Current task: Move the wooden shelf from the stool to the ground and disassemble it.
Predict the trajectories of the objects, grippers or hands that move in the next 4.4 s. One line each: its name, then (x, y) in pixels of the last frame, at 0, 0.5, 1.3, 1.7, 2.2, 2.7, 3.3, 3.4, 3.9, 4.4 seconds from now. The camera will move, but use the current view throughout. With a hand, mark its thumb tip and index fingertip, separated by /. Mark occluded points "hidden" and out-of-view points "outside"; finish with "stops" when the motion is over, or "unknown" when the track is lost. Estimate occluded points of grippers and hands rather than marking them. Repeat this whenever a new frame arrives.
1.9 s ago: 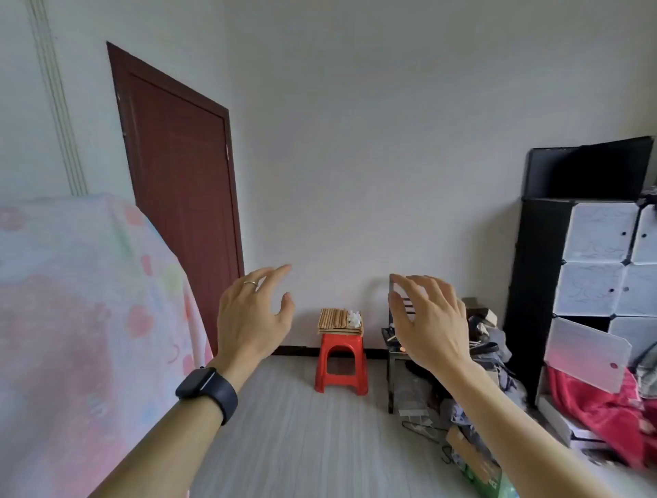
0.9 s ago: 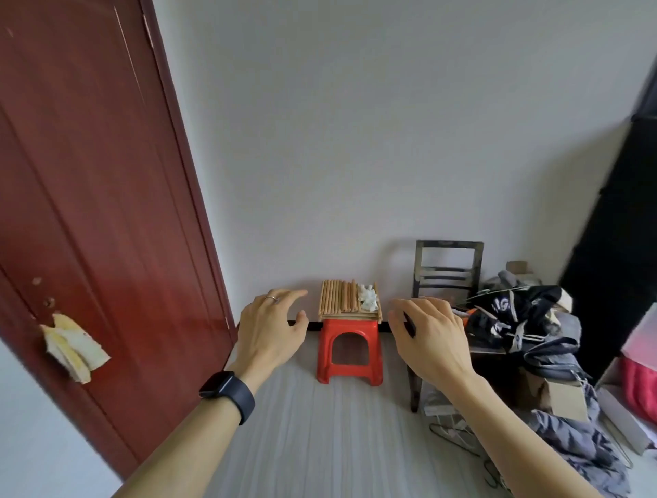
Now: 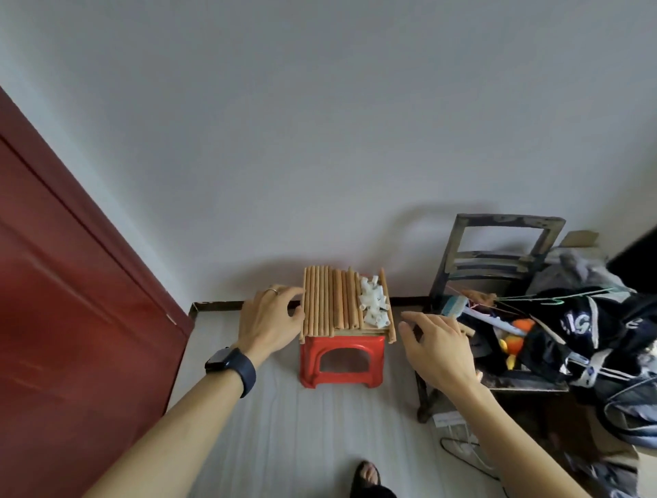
slatted wooden shelf panels: (347, 304) (347, 304) (343, 304) (351, 303) (361, 300) (362, 298) (363, 300) (363, 301) (363, 300) (363, 307)
small wooden mallet: hidden (457, 335) (457, 335) (457, 335) (457, 335) (462, 344) (382, 299) (368, 298) (365, 306) (365, 306)
left hand: (300, 305)/(303, 287) (311, 289)/(303, 286) (306, 290)/(301, 302) (314, 284)/(309, 295) (339, 286)/(331, 275) (365, 306)/(360, 283) (351, 304)/(351, 292) (347, 306)/(348, 294) (320, 284)/(323, 290) (326, 282)/(324, 294)
right hand: (405, 323)/(404, 312) (395, 293)/(400, 295) (392, 320)/(390, 323) (394, 327)/(389, 321) (408, 329)/(408, 333) (451, 356)/(459, 366) (383, 310)/(384, 313) (374, 308)/(376, 313) (407, 297)/(406, 302) (404, 303)/(402, 316)

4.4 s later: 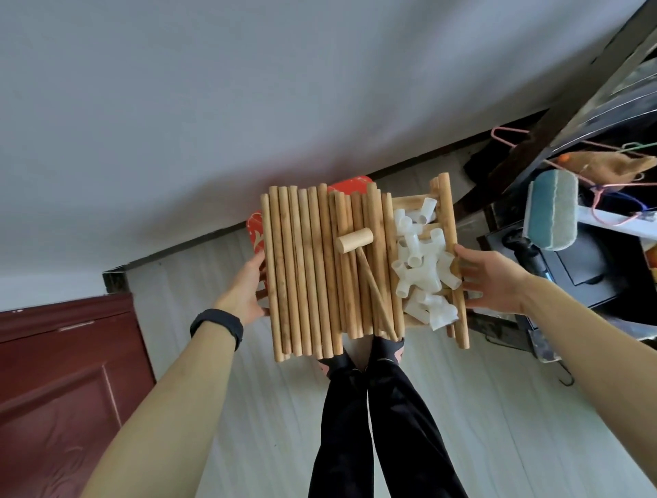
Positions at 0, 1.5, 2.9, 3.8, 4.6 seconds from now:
slatted wooden shelf panels: (362, 267) hidden hidden outside outside

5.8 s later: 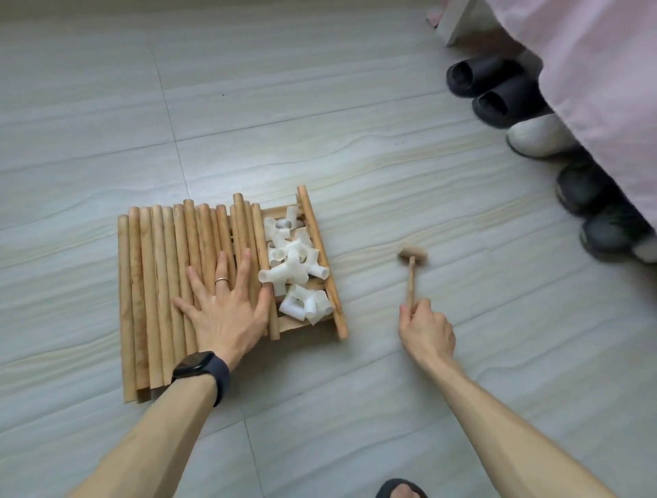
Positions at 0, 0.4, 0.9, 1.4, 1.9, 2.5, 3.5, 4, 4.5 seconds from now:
slatted wooden shelf panels: (228, 287) (228, 287) (244, 293) (266, 313) stops
bunch of wooden rods: hidden hidden hidden hidden (286, 293) (281, 291) (279, 300) (287, 308) (279, 302)
left hand: (267, 285)/(243, 248) (196, 295)/(173, 259) (179, 327)/(149, 329) (209, 344)/(154, 334) (239, 348)/(190, 319) (203, 332)/(150, 325) (180, 403)/(211, 353) (209, 394)/(180, 371) (198, 356)/(185, 354)
right hand: (406, 305)/(417, 315) (384, 293)/(402, 298) (347, 278)/(341, 281) (358, 303)/(375, 294) (269, 338)/(314, 316) (274, 342)/(299, 307) (278, 354)/(298, 318) (289, 369)/(307, 329) (276, 363)/(292, 325)

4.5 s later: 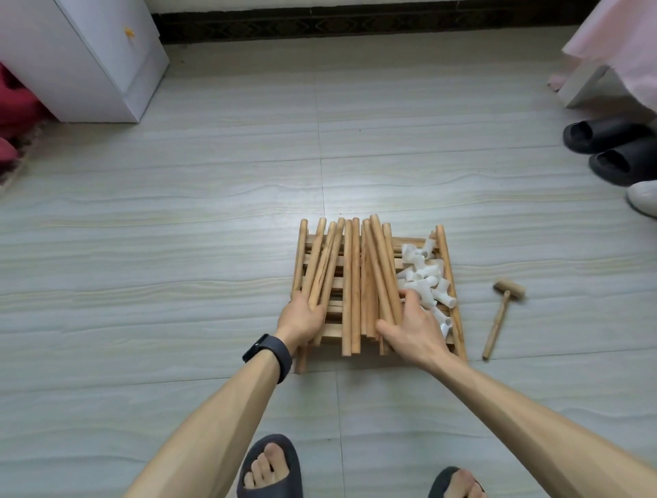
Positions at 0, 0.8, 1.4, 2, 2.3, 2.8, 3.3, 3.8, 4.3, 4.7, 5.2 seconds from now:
bunch of wooden rods: (323, 277) (162, 331) (190, 322) (178, 335) (178, 335) (178, 335) (178, 335) (178, 335) (178, 335) (187, 325) (190, 320)
bunch of wooden rods: (385, 279) (241, 327) (221, 321) (213, 321) stops
bunch of wooden rods: (351, 287) (351, 287) (351, 287) (351, 287) (351, 287) (344, 283) (311, 277) (163, 292) (151, 325) (165, 318) (168, 322)
bunch of wooden rods: hidden (369, 283) (369, 283) (369, 283) (370, 280) (369, 279) (362, 281) (253, 287) (241, 310) (257, 313) (244, 311)
left hand: (320, 302)/(308, 301) (171, 374)/(152, 368) (184, 355)/(178, 318) (295, 289)/(288, 270) (319, 296)/(315, 273) (353, 298)/(330, 275) (325, 281)/(312, 274) (170, 313)/(156, 294) (147, 353)/(140, 324) (184, 338)/(166, 316) (213, 351)/(186, 328)
right hand: (379, 319)/(394, 297) (236, 369)/(253, 348) (218, 372)/(223, 334) (358, 296)/(390, 289) (356, 304)/(388, 297) (358, 306)/(387, 298) (353, 309)/(376, 300) (263, 331)/(274, 313) (235, 350)/(251, 334) (240, 347)/(264, 332) (245, 349)/(254, 337)

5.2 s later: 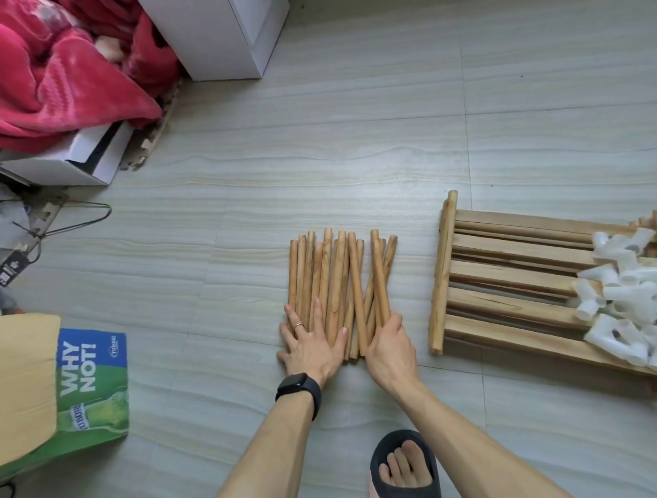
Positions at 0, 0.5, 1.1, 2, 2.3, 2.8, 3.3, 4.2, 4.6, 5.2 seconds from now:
white plastic connector: hidden hidden hidden hidden hidden hidden (646, 297) (559, 279) (294, 405) outside
bunch of white plastic connectors: hidden hidden hidden hidden hidden (627, 332) (629, 328) outside (389, 389) (289, 424)
left hand: (343, 327)/(315, 299) (360, 317)/(314, 299) (354, 322)/(318, 293) (341, 292)/(324, 267) (490, 293)/(487, 240) (614, 344)/(641, 271) (588, 305)/(613, 283) (506, 291)/(522, 270) (302, 406)/(299, 388) (274, 426)/(263, 395)
right hand: (379, 332)/(387, 321) (379, 329)/(381, 325) (380, 340)/(381, 300) (384, 339)/(369, 313) (575, 343)/(567, 313) (602, 341)/outside (601, 343)/(626, 303) (655, 316)/outside (372, 394)/(365, 362) (347, 419)/(318, 394)

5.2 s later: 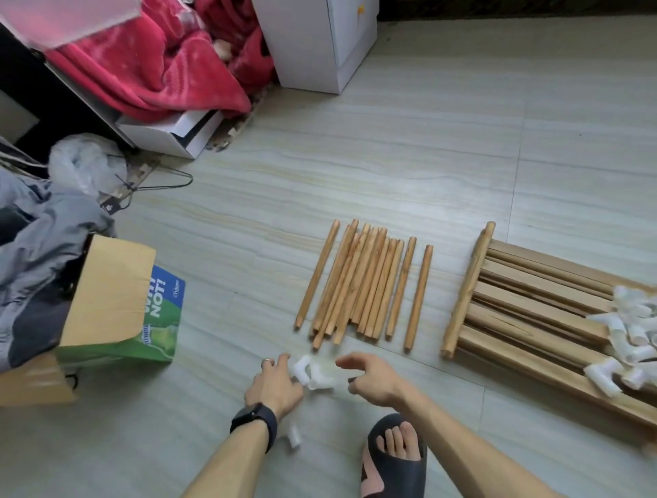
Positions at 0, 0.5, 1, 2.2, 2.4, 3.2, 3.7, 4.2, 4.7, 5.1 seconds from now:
bunch of white plastic connectors: (626, 357) (626, 357) (620, 355) (573, 337) (483, 332) (309, 363) hidden hidden hidden hidden
bunch of white plastic connectors: (634, 303) (634, 303) (634, 303) (634, 303) (634, 303) (634, 303) (634, 303) (634, 303) (643, 314) (616, 302)
left hand: (295, 381)/(289, 356) (491, 308)/(495, 285) (609, 398)/(631, 325) (566, 358)/(592, 317) (489, 361)/(503, 323) (297, 366)/(291, 341) (350, 330)/(348, 313) (558, 303)/(566, 277) (624, 327)/(643, 291) (630, 309)/(622, 287)
right hand: (360, 388)/(338, 364) (598, 365)/(604, 343) (622, 380)/(656, 316) (596, 338)/(588, 308) (490, 335)/(486, 306) (336, 411)/(322, 372) (359, 397)/(350, 381) (639, 335)/(649, 315) (633, 339)/(656, 280) (649, 330)/(646, 298)

